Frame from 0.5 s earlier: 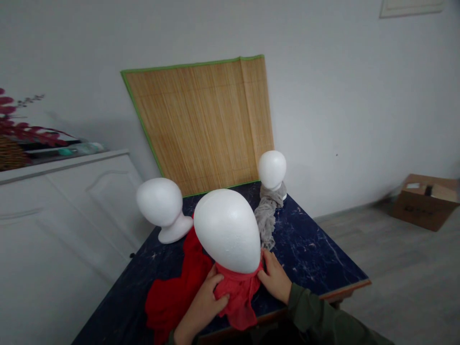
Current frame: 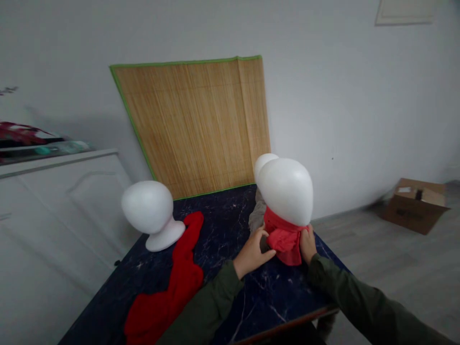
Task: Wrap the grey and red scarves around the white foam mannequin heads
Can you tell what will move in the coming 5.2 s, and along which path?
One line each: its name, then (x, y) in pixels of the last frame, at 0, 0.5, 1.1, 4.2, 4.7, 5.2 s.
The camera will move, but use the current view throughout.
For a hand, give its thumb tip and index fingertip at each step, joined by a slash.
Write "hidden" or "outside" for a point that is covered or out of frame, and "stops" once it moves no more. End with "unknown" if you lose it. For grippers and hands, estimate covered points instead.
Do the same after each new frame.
coral pink scarf: (285, 238) (277, 228) stops
deep red scarf: (176, 283) (176, 283) (206, 233) hidden hidden (189, 192)
left hand: (271, 255)/(269, 242) (217, 242)/(212, 234) (220, 257)/(224, 244) unknown
right hand: (302, 228)/(299, 220) (294, 225)/(303, 216) (246, 247)/(236, 253) unknown

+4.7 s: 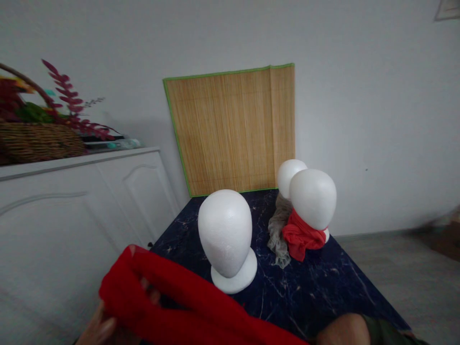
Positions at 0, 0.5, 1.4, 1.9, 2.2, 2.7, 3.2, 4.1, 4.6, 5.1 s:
white foam mannequin head: (226, 238) (226, 238) (226, 238) (226, 238) (226, 238) (226, 238) (251, 242) (353, 244) stops
deep red scarf: hidden (230, 186) (258, 257) (249, 276) (233, 289) (227, 298) (270, 316) (346, 308) (341, 306) (341, 306)

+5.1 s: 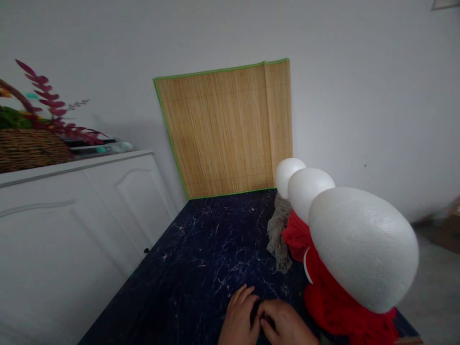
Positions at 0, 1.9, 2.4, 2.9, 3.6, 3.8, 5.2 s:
white foam mannequin head: (362, 250) (362, 250) (356, 249) (234, 224) (233, 218) (233, 218) hidden
deep red scarf: (344, 311) (344, 311) (359, 332) (247, 284) (238, 276) stops
left hand: (253, 317)/(260, 301) (278, 309)/(283, 294) unknown

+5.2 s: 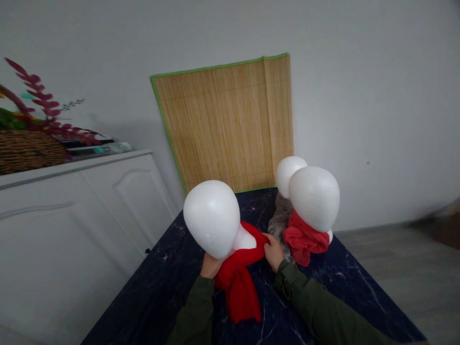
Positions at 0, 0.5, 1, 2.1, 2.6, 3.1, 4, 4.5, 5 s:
white foam mannequin head: hidden hidden (211, 222) (175, 208) (188, 205) (188, 205) (188, 205) (188, 205) (180, 210)
deep red scarf: (238, 273) (242, 281) (242, 277) (235, 263) (245, 274) (245, 243) (274, 270) (251, 283) (234, 273)
right hand: (266, 245)/(260, 234) (263, 235)/(260, 234) (264, 237)/(259, 239) (248, 271)/(245, 262) (258, 266)/(257, 275) (282, 242)/(284, 245) (246, 275)/(240, 254) (252, 309)/(238, 290) (250, 264)/(248, 262)

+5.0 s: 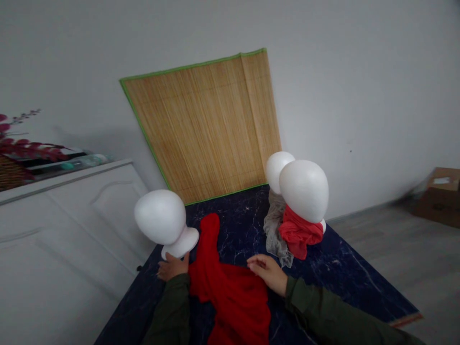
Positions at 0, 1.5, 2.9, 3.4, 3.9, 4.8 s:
white foam mannequin head: (304, 194) (289, 195) (213, 250) (149, 262) (131, 254) (134, 254)
coral pink scarf: (299, 232) (296, 226) (257, 286) (254, 263) (242, 267) (240, 248)
left hand: (185, 250)/(165, 253) (310, 239)/(292, 225) (212, 299)/(201, 265) (173, 289)/(151, 279) (158, 273)/(140, 272) (271, 263)/(275, 249)
right hand: (248, 266)/(245, 264) (321, 217)/(315, 219) (245, 267)/(237, 283) (255, 275)/(251, 265) (254, 304)/(241, 303) (300, 217)/(302, 211)

